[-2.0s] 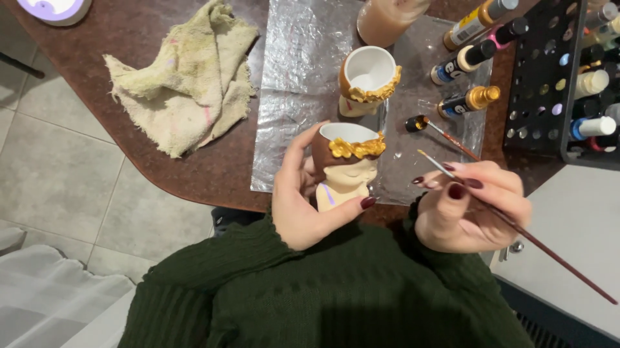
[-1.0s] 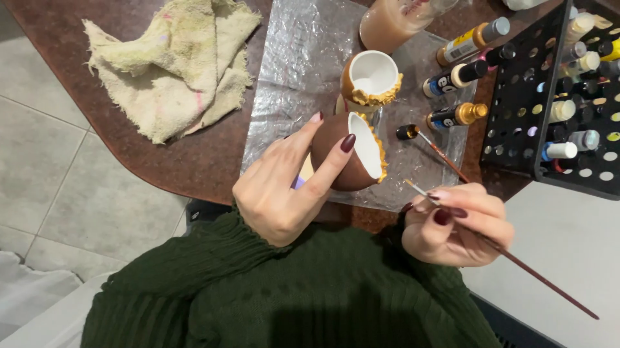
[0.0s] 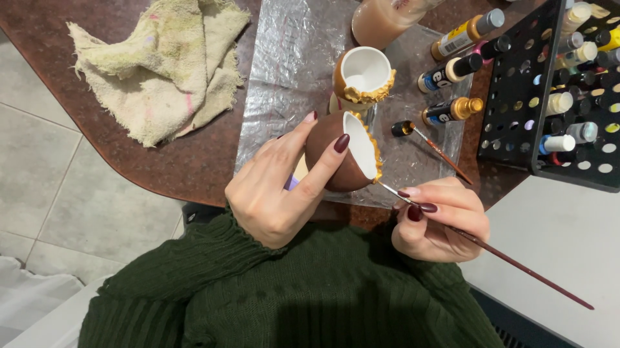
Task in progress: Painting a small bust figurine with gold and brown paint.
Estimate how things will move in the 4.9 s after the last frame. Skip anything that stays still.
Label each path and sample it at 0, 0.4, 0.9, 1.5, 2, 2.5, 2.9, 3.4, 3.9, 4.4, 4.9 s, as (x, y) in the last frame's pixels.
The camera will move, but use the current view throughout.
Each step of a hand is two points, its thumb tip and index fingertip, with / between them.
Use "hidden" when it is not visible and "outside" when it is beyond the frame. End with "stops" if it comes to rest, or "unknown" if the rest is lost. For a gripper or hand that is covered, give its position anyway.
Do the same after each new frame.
bust figurine with dark brown hair and purple trim: (337, 158) (337, 157) (337, 157) (336, 157) (336, 157) (336, 157) (336, 157) (336, 160) (322, 167) (312, 162) (323, 171)
long maroon-handled paintbrush: (485, 246) (485, 246) (483, 246) (484, 248) (483, 248) (484, 251) (483, 252) (511, 249) (511, 244) (567, 190) (591, 138)
left hand: (317, 159)/(342, 138) (317, 160)/(341, 136) (315, 160)/(342, 137) (319, 161)/(341, 136) (318, 160)/(342, 137) (318, 159)/(340, 135) (318, 159)/(340, 135) (327, 184)/(325, 127) (314, 188)/(318, 129) (308, 183)/(303, 128) (314, 189)/(317, 140)
right hand: (412, 207)/(433, 203) (409, 209)/(432, 205) (410, 208)/(432, 203) (407, 208)/(430, 204) (411, 209)/(432, 204) (404, 209)/(428, 206) (407, 210)/(429, 206) (455, 213)/(472, 211) (453, 206)/(474, 203) (548, 168)/(567, 172) (529, 118)/(538, 120)

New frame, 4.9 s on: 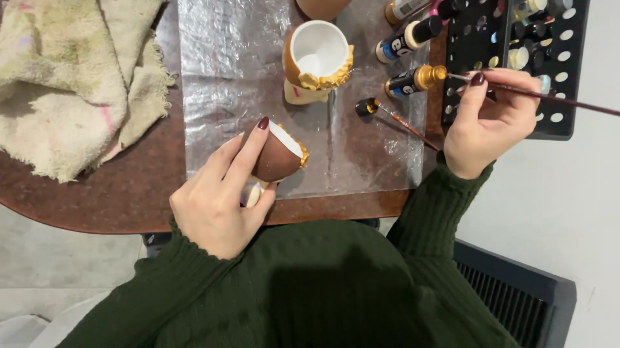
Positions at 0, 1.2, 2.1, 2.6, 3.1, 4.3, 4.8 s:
long maroon-handled paintbrush: (538, 95) (415, 213) (405, 211) (405, 211) (407, 213) (409, 210) (410, 203)
left hand: (267, 181)/(261, 127) (264, 185)/(257, 132) (263, 190)/(254, 132) stops
right hand: (480, 78)/(489, 80) (337, 186)/(352, 175) (329, 182)/(344, 174) (329, 180)/(342, 174) (332, 181)/(344, 175) (333, 183)/(345, 175) (333, 171)/(348, 168)

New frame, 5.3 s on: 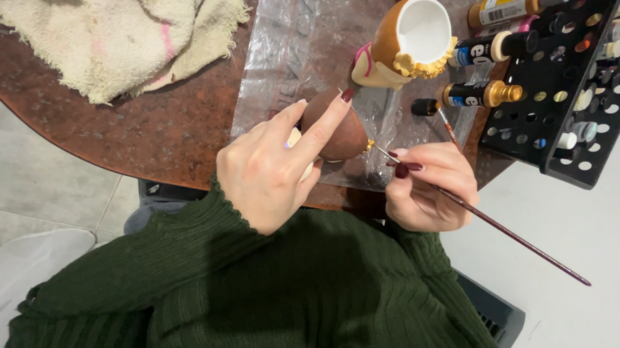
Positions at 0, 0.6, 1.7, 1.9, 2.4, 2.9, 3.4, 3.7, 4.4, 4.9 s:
bust figurine with dark brown hair and purple trim: (331, 133) (332, 134) (339, 127) (347, 129) (346, 128) (346, 125) stops
long maroon-handled paintbrush: (480, 215) (485, 214) outside outside outside outside (446, 231) (425, 227) stops
left hand: (310, 161)/(346, 99) (310, 163)/(346, 99) (334, 156)/(347, 70) (335, 158)/(356, 74) (335, 157)/(353, 71) (330, 161)/(349, 75) (321, 155)/(347, 80) (321, 149)/(345, 79) stops
right hand: (398, 163)/(424, 165) (398, 165)/(426, 166) outside (603, 97)/(586, 104) (585, 85)/(570, 96) outside (400, 168)/(421, 172) (380, 173)/(403, 169) (384, 167)/(403, 169) (386, 167)/(407, 170)

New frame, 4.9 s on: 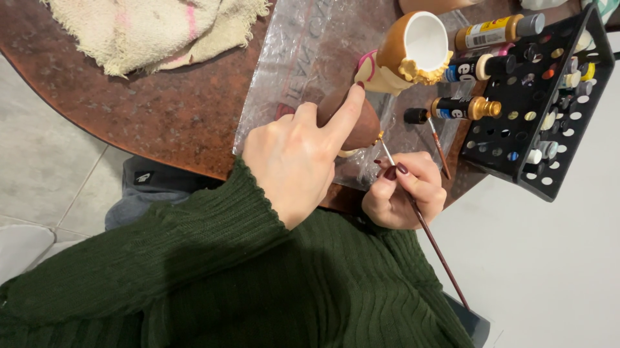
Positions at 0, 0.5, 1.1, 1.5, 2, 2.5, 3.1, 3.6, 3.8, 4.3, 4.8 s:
bust figurine with dark brown hair and purple trim: (353, 126) (353, 126) (353, 126) (353, 126) (353, 126) (353, 126) (352, 127) (351, 126) (351, 126) (350, 126) (353, 141)
long maroon-handled paintbrush: (424, 223) (427, 224) (427, 224) (428, 226) (430, 227) (430, 227) (433, 230) (429, 226) (428, 226) (429, 226) (466, 204)
left hand: (323, 151)/(358, 86) (324, 152)/(357, 85) (324, 150)/(359, 86) (322, 149)/(358, 86) (323, 151)/(358, 86) (323, 151)/(358, 86) (323, 150)/(358, 86) (322, 148)/(357, 86) (321, 149)/(356, 87) (321, 149)/(354, 86) (350, 173)/(357, 93)
right hand: (386, 170)/(406, 173) (386, 170)/(406, 173) (386, 172)/(406, 175) (390, 171)/(409, 176) (391, 174)/(409, 178) (388, 172)/(407, 176) (392, 176)/(408, 180) (388, 171)/(405, 175) (386, 172)/(403, 177) (386, 173)/(405, 177) (448, 171)/(460, 170)

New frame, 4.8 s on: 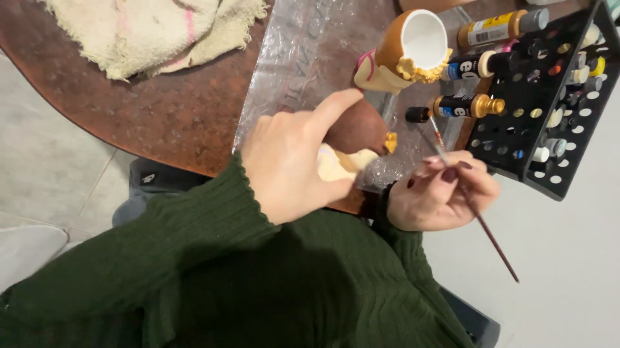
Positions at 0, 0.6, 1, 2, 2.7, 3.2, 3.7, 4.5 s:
bust figurine with dark brown hair and purple trim: (353, 141) (373, 143) (372, 142) (369, 149) (371, 148) (355, 139) stops
long maroon-handled paintbrush: (470, 203) (500, 200) (500, 194) (589, 122) (580, 107) (505, 181) (473, 175) (462, 183)
left hand: (351, 173)/(356, 93) (380, 185)/(368, 107) (383, 182)/(366, 116) (376, 184)/(369, 112) (365, 194)/(362, 113) (365, 179)/(334, 105) stops
right hand: (451, 170)/(464, 169) (467, 165)/(473, 158) (455, 154)/(463, 152) (563, 107)/(556, 108) (543, 90)/(534, 96) (450, 158)/(448, 152) (413, 138)/(412, 133) (396, 135)/(396, 129)

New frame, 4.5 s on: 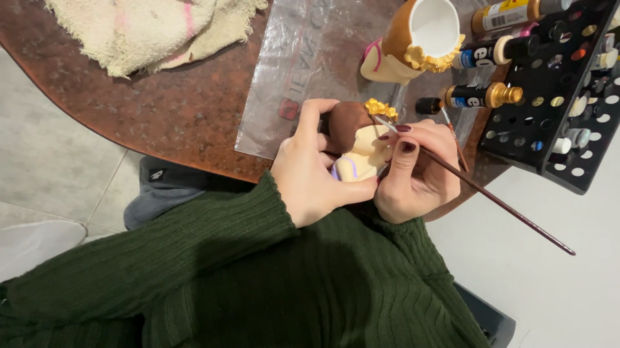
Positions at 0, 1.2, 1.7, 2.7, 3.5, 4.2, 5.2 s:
long maroon-handled paintbrush: (474, 185) (477, 191) (476, 189) (474, 197) (485, 203) (479, 198) (480, 201)
left hand: (377, 179)/(338, 107) (376, 183)/(337, 109) (376, 183)/(339, 110) (375, 182)/(338, 110) (365, 191)/(346, 117) stops
right hand: (405, 136)/(406, 129) (414, 139)/(416, 132) (411, 139)/(412, 134) (412, 141)/(416, 134) (425, 150)/(425, 142) (417, 144)/(418, 134) (421, 147)/(420, 139)

